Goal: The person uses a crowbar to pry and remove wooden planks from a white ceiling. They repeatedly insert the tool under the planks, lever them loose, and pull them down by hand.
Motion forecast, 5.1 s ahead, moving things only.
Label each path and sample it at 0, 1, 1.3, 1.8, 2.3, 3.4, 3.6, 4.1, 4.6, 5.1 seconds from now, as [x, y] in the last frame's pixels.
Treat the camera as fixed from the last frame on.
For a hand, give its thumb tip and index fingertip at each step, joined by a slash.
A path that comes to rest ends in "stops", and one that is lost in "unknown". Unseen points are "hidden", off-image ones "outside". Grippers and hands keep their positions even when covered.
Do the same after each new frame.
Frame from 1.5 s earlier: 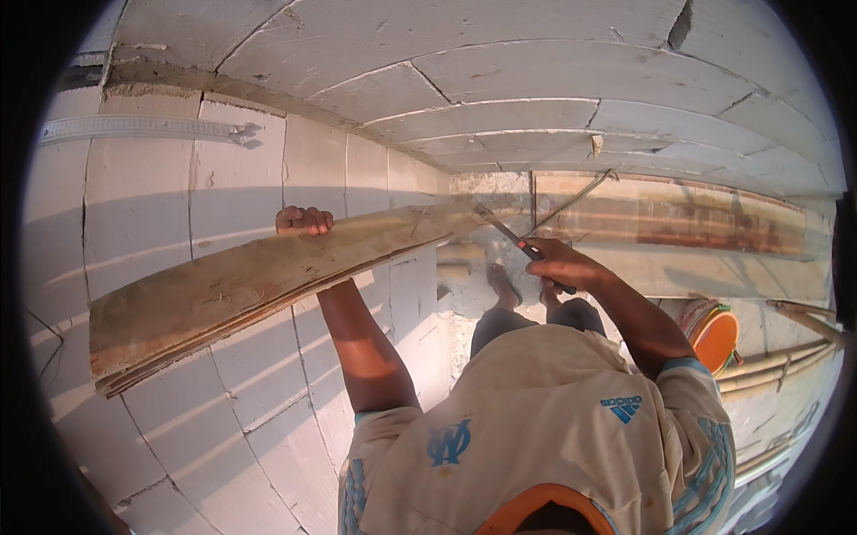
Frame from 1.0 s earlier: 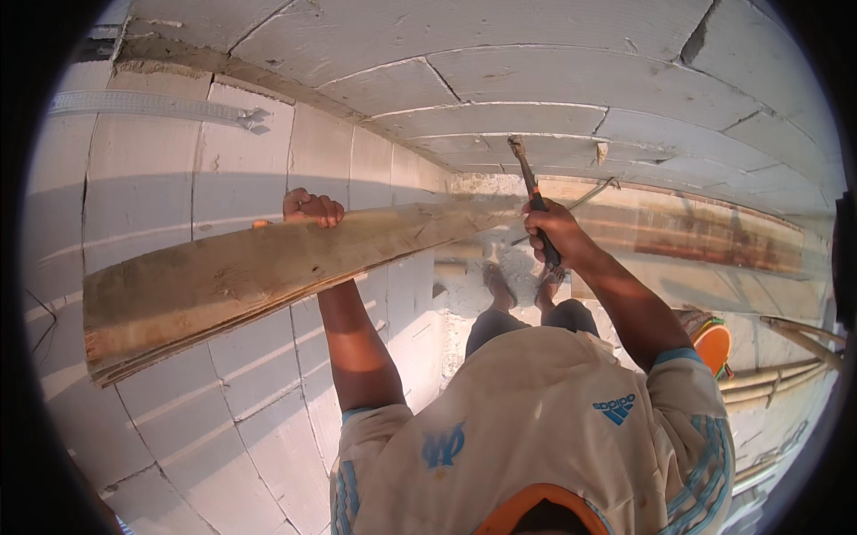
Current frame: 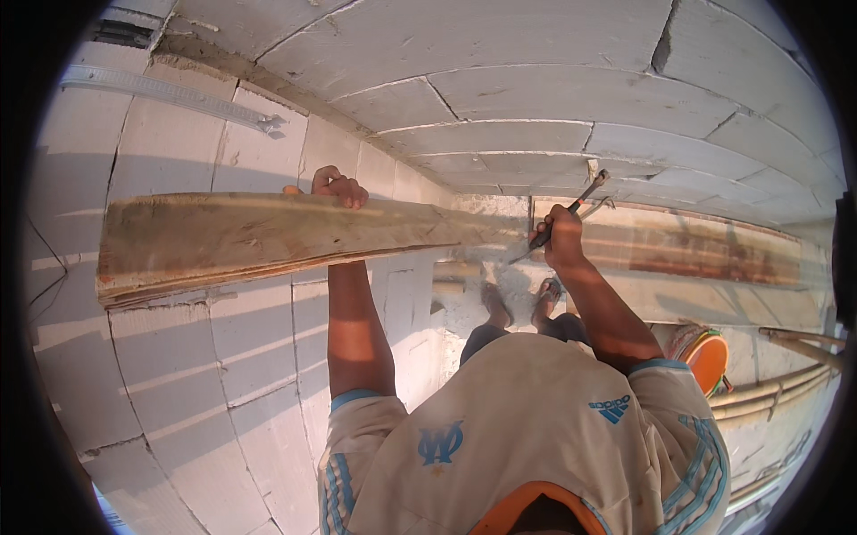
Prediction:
long weathered plywood plank: [315, 230] [314, 180] [322, 172] [341, 131] [348, 135] [324, 176] [323, 163] [328, 145] [326, 148] [329, 157]
long metal pincers: [568, 211] [567, 259] [582, 277] [724, 526] [573, 242] [506, 252] [508, 250] [509, 244] [495, 243] [492, 237]
left hand: [282, 191]/[337, 170] [319, 173]/[348, 159] [314, 164]/[337, 155] [300, 160]/[319, 135] [300, 161]/[322, 127] [389, 204]/[373, 193] [395, 196]/[386, 186] [393, 186]/[388, 179] [379, 179]/[376, 175] [385, 176]/[361, 166]
right hand: [531, 218]/[533, 220] [562, 286]/[562, 276] [560, 321]/[558, 303] outside [562, 276]/[555, 265] [520, 286]/[505, 261] [520, 286]/[509, 261] [515, 280]/[510, 259] [497, 274]/[493, 258] [500, 272]/[499, 256]

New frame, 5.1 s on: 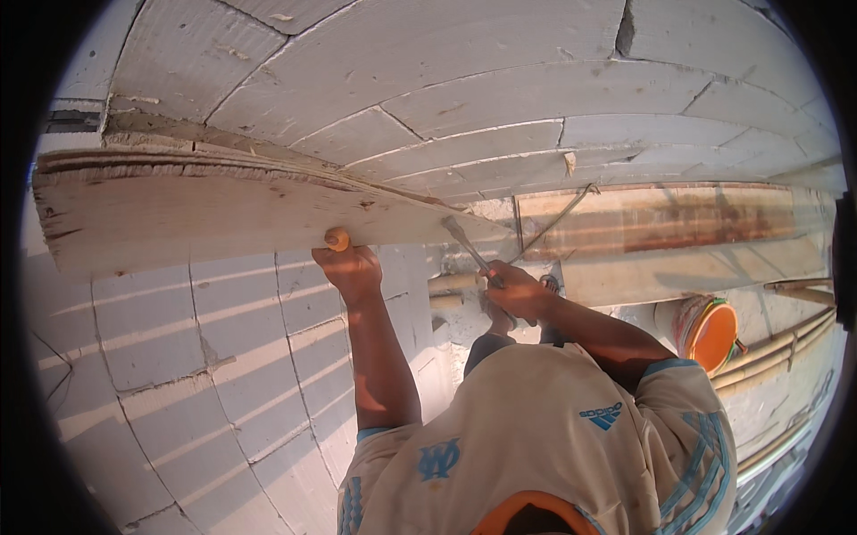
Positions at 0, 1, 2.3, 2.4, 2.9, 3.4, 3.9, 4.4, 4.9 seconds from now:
long weathered plywood plank: [295, 210] [378, 429] [481, 400] [483, 400] [483, 401] [479, 403] [482, 402] [480, 395] [480, 390]
long metal pincers: [477, 257] [451, 376] [491, 407] [487, 400] [491, 402] [491, 405] [573, 305] [621, 259] [486, 334]
thin plywood veneer strip: hidden hidden hidden hidden hidden hidden hidden [452, 488] [432, 434]
left hand: [354, 221]/[330, 212] [398, 427]/[374, 419] [482, 418]/[481, 418] [485, 418]/[484, 418] [486, 416]/[482, 414] [484, 415]/[477, 410] [483, 411]/[482, 412] [481, 417]/[479, 420] [485, 404]/[481, 403]
right hand: [491, 291]/[487, 274] [479, 381]/[468, 367] [511, 411]/[515, 406] [504, 403]/[506, 398] [507, 404]/[512, 397] [515, 413]/[515, 409] [582, 320]/[583, 314] [625, 272]/[631, 264] [494, 348]/[499, 338]

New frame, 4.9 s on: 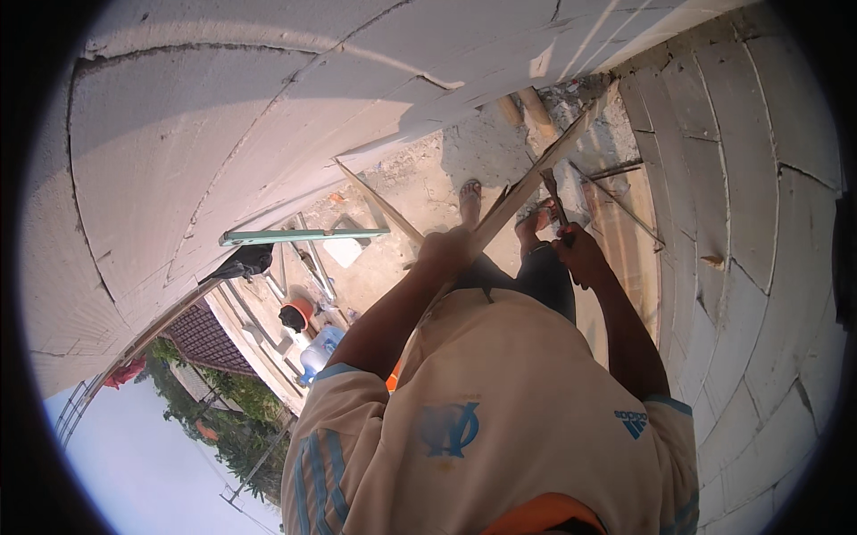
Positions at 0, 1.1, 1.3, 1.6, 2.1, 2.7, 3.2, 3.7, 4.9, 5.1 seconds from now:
long weathered plywood plank: [482, 235] [457, 330] [456, 335] [431, 323] [429, 324] [446, 255] [409, 260] [382, 218] [383, 281] [383, 289]
long metal pincers: [562, 221] [416, 231] [422, 240] [405, 255] [579, 201] [719, 224] [706, 268] [628, 277] [628, 240] [606, 234]
thin plywood veneer strip: [382, 205] [377, 237] [346, 247] [303, 274] [522, 66] [753, 186] [727, 239] [621, 255] hidden hidden
left hand: [471, 254]/[461, 243] [333, 390]/[329, 374] [337, 395]/[354, 391] [343, 370]/[371, 338] [293, 355]/[335, 340] [236, 321]/[279, 305] [226, 314]/[253, 293] [177, 251]/[217, 229] [201, 292]/[240, 276] [201, 301]/[243, 285]
right hand: [554, 241]/[561, 237] [444, 252]/[441, 236] [450, 264]/[446, 247] [437, 270]/[426, 249] [543, 235]/[548, 214] [695, 210]/[701, 201] [694, 282]/[698, 277] [639, 294]/[642, 290] [619, 246]/[622, 253] [608, 258]/[606, 252]

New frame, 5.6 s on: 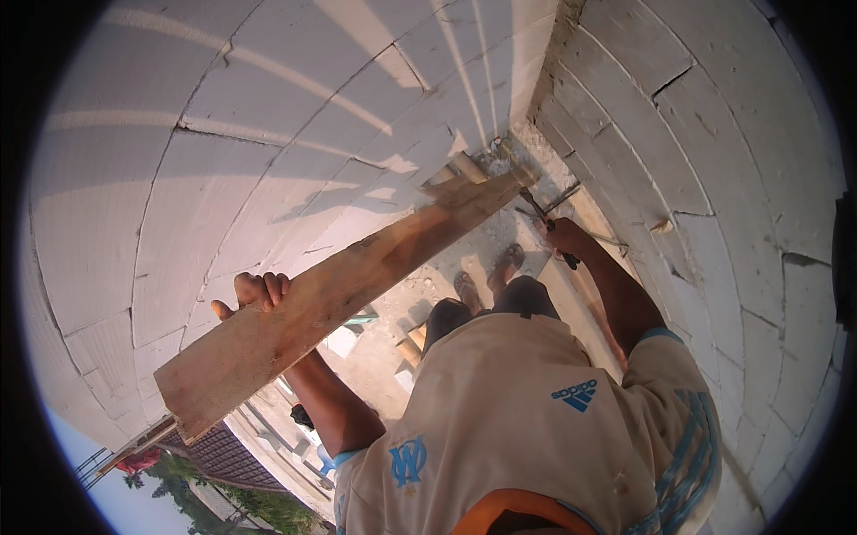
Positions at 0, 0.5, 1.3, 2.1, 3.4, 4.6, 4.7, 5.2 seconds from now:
long weathered plywood plank: [348, 284] [365, 278] [403, 282] [389, 245] [397, 221] [406, 210] stops
long metal pincers: [548, 223] [513, 234] [471, 254] [456, 236] [561, 211] [529, 233] [525, 240] [505, 225]
left hand: [214, 304]/[247, 282] [223, 307]/[255, 286] [260, 373]/[274, 350] [362, 221]/[367, 217] [375, 174]/[410, 184] [394, 157]/[427, 164] stops
right hand: [550, 236]/[552, 238] [516, 254]/[518, 251] [475, 223]/[471, 231] [459, 208]/[454, 214] [536, 220]/[536, 219] [526, 261]/[525, 253] [534, 264]/[535, 250] [516, 244]/[514, 241]

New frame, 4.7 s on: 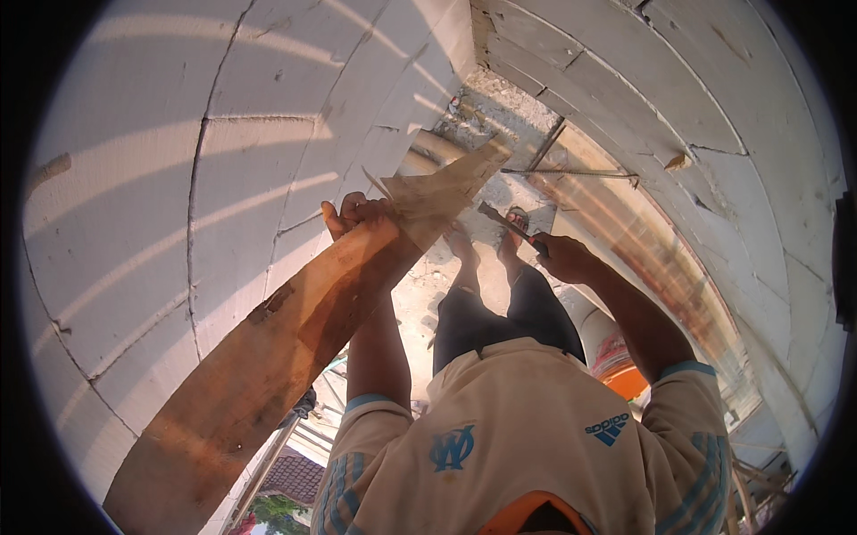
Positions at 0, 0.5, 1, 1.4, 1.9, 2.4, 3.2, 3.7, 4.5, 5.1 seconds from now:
long weathered plywood plank: [355, 272] [358, 274] [341, 273] [325, 171] [331, 172] [336, 173] [385, 343] [452, 283] [448, 275] [442, 300]
long metal pincers: [520, 233] [489, 226] [470, 249] [502, 246] [469, 220] [472, 217] [447, 303] [456, 319] [468, 340] hidden
left hand: [323, 208]/[362, 205] [322, 216]/[361, 206] [323, 211]/[357, 204] [318, 171]/[342, 143] [322, 169]/[335, 147] [325, 169]/[337, 139] [426, 314]/[418, 301] [468, 266]/[465, 265] [454, 297]/[447, 287] [453, 315]/[444, 300]
right hand: [538, 262]/[535, 240] [510, 247]/[506, 240] [494, 279]/[491, 263] [507, 285]/[504, 271] [471, 262]/[465, 245] [476, 264]/[473, 223] [470, 327]/[465, 322] [507, 343]/[504, 338] [503, 366]/[490, 347] [525, 363]/[522, 344]

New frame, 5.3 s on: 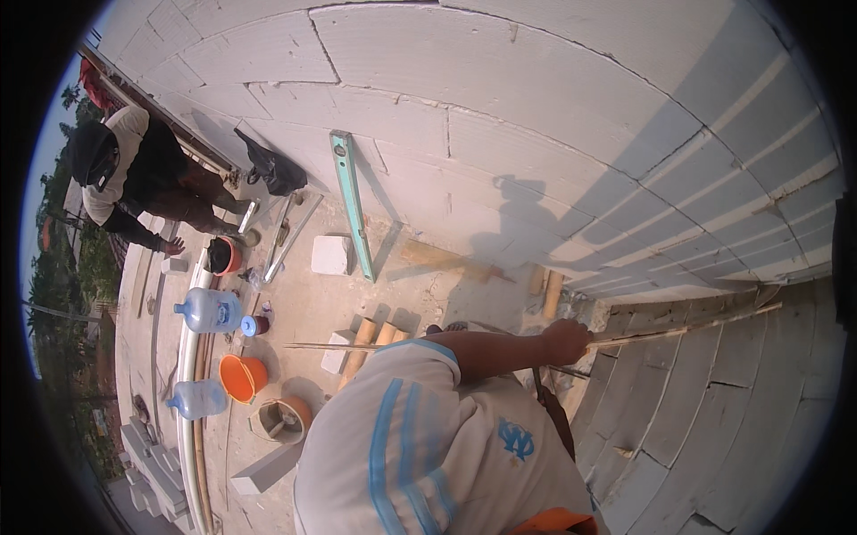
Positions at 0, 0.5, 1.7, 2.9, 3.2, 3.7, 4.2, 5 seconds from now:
long weathered plywood plank: [589, 342] [552, 361] [456, 204] [551, 188] [566, 205] [573, 213] [578, 228] [460, 223]
long metal pincers: hidden hidden [529, 388] [557, 354] [567, 333] [552, 327] [552, 342] [503, 330]
left hand: [580, 355]/[580, 344] [542, 373]/[542, 363] [330, 378]/[334, 368] [560, 259]/[554, 249] [573, 275]/[569, 272] [571, 279]/[568, 270] [571, 294]/[572, 283] [503, 292]/[499, 277]
right hand: [534, 429]/[535, 423] [580, 442]/[581, 437] [525, 403]/[527, 399] [556, 394]/[565, 359] [571, 371]/[577, 335] [561, 366]/[568, 336] [560, 373]/[565, 351] [513, 354]/[522, 343]

